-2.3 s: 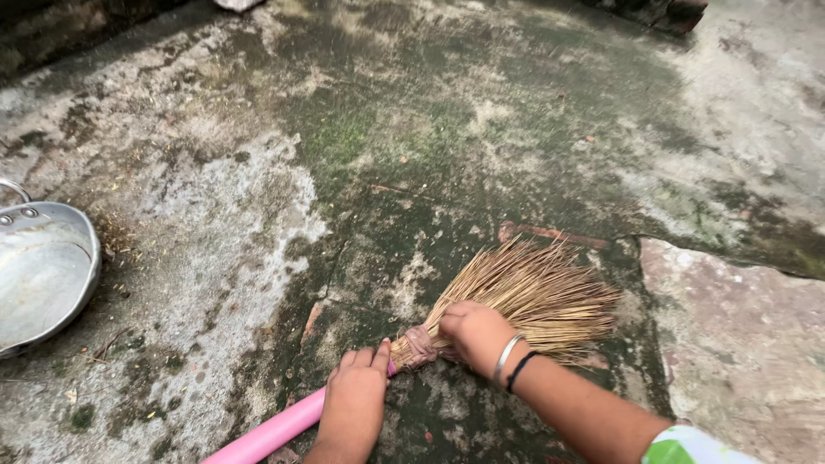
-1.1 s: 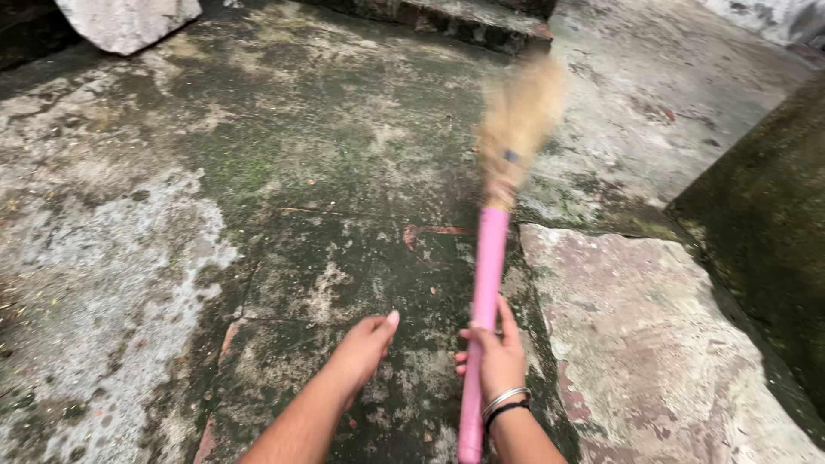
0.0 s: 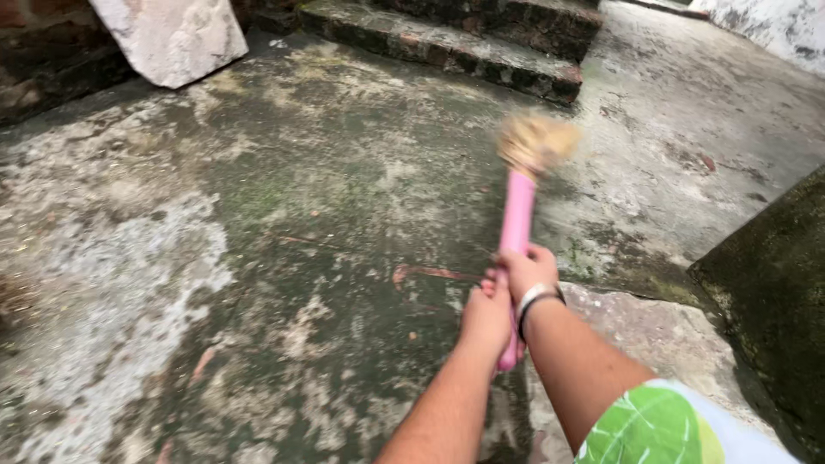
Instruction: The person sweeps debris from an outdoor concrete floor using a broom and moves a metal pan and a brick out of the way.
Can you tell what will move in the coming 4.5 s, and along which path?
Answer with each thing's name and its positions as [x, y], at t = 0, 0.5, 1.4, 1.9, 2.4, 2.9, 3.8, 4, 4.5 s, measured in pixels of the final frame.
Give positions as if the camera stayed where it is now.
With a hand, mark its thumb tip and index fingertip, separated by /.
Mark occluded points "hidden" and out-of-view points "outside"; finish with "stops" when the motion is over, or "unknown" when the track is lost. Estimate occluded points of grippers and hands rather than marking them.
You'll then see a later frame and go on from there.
straw broom with pink handle: [521, 188] [499, 222] [529, 221] [344, 173] [443, 133] [598, 179] [448, 127] [547, 139] [355, 126]
left hand: [502, 273]/[499, 295] [443, 324]/[438, 326] [516, 277]/[512, 291] [407, 199]/[399, 209] [424, 222]/[421, 232] [447, 229]/[434, 239] [448, 210]/[435, 218] [460, 193]/[449, 201] [385, 207]/[377, 218]
right hand: [496, 256]/[499, 252] [465, 278]/[478, 271] [552, 295]/[533, 310] [426, 217]/[426, 200] [474, 209]/[490, 199] [559, 212]/[581, 209] [501, 198]/[500, 176] [528, 195]/[545, 181] [397, 196]/[395, 164]

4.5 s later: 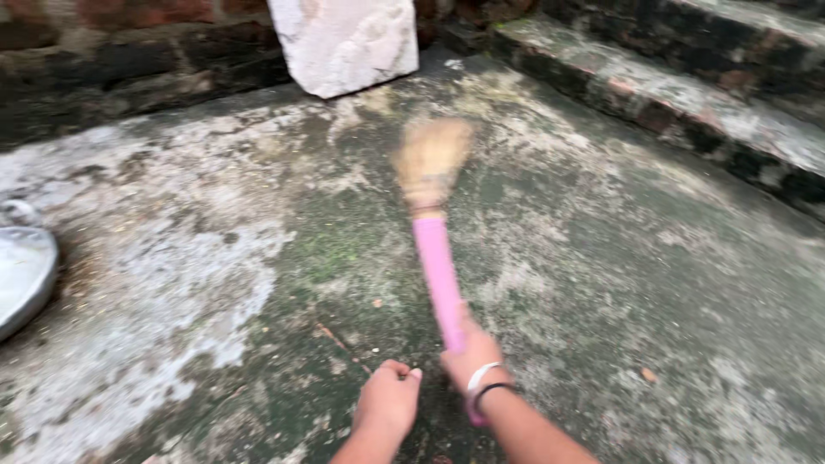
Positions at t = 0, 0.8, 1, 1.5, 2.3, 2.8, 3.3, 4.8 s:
straw broom with pink handle: [429, 229] [263, 260] [290, 274] [507, 255] [408, 307] [230, 256] [199, 361] [331, 167]
left hand: [418, 371]/[406, 375] [369, 362]/[365, 368] [383, 364]/[377, 368] [375, 357]/[366, 355] [347, 345]/[340, 358] [233, 356]/[211, 292] [114, 433]/[139, 386] [331, 304]/[324, 273]
right hand: [449, 353]/[468, 299] [377, 406]/[364, 345] [388, 399]/[377, 340] [551, 410]/[579, 363] outside/[425, 411] outside/[251, 434] [341, 422]/[331, 457] [375, 313]/[406, 272]

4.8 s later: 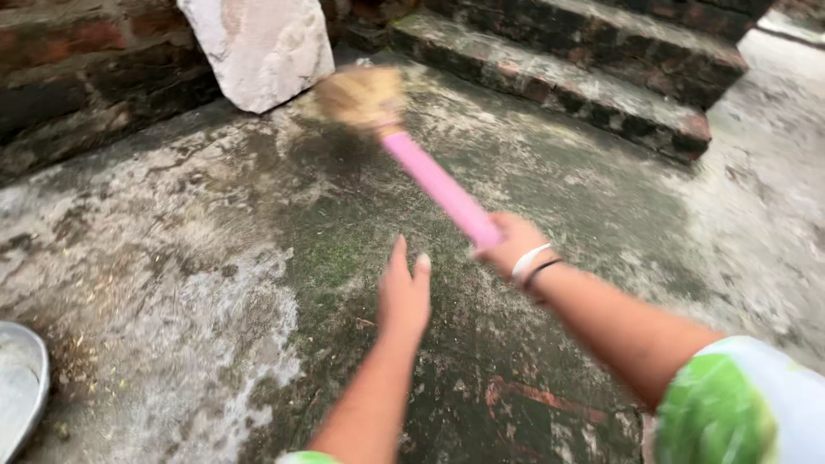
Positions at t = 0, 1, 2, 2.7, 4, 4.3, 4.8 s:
straw broom with pink handle: [401, 147] [405, 172] [372, 149] [549, 171] [769, 194] outside [780, 232]
left hand: [422, 263]/[399, 242] [430, 223]/[422, 221] [414, 206]/[398, 203] [566, 210]/[557, 217] [633, 290]/[621, 289] [754, 264]/[737, 265] [758, 259]/[741, 261]
right hand: [469, 257]/[478, 222] [497, 233]/[475, 203] [429, 206]/[417, 195] [650, 263]/[652, 247] [754, 291]/[787, 281] outside [762, 317]/[785, 298]

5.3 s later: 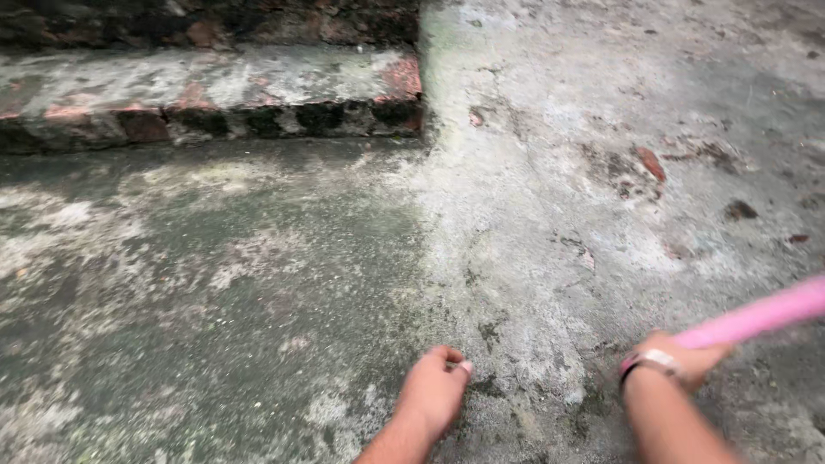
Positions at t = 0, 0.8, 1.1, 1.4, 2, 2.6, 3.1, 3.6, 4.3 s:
straw broom with pink handle: [799, 302] [506, 162] [401, 250] [185, 375] [236, 358] [468, 407] [245, 391] [432, 420] [52, 438]
left hand: [469, 365]/[459, 362] [441, 360]/[433, 355] [362, 411]/[357, 403] outside outside outside outside outside outside
right hand: [648, 322]/[700, 315] [527, 263]/[536, 231] [427, 415]/[448, 348] outside/[336, 440] outside/[354, 453] [493, 400]/[477, 398] [398, 383]/[400, 389] [430, 404]/[456, 414] [342, 424]/[337, 444]

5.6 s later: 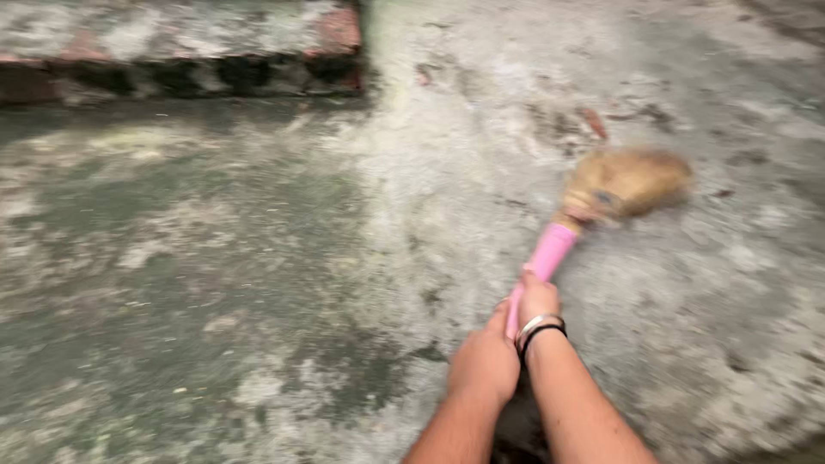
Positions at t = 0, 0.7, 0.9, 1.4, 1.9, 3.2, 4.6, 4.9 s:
straw broom with pink handle: [557, 240] [146, 258] [268, 263] outside outside outside hidden outside
left hand: [503, 331]/[504, 304] [148, 441]/[140, 415] outside/[79, 440] outside outside outside outside outside
right hand: [526, 269]/[517, 286] [209, 334]/[223, 299] [254, 326]/[278, 301] outside outside outside outside outside

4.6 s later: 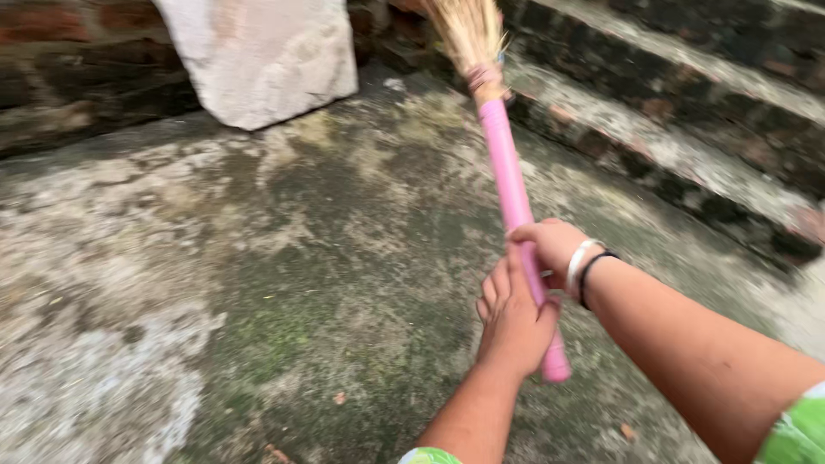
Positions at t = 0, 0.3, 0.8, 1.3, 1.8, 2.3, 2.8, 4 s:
straw broom with pink handle: [495, 121] [582, 215] [433, 158] [467, 120] [461, 136] [379, 156] [308, 136] [419, 162]
left hand: [550, 295]/[511, 244] [468, 278]/[431, 245] [392, 228]/[374, 206] [419, 194]/[398, 173] [393, 217]/[369, 201] [372, 230]/[345, 214] [329, 275]/[308, 263] [336, 275]/[321, 269]
right hand: [509, 233]/[513, 244] [587, 267]/[618, 269] [480, 208]/[482, 190] [466, 159]/[477, 156] [499, 195]/[499, 171] [421, 224]/[410, 191] [346, 228]/[344, 176] [479, 245]/[472, 205]

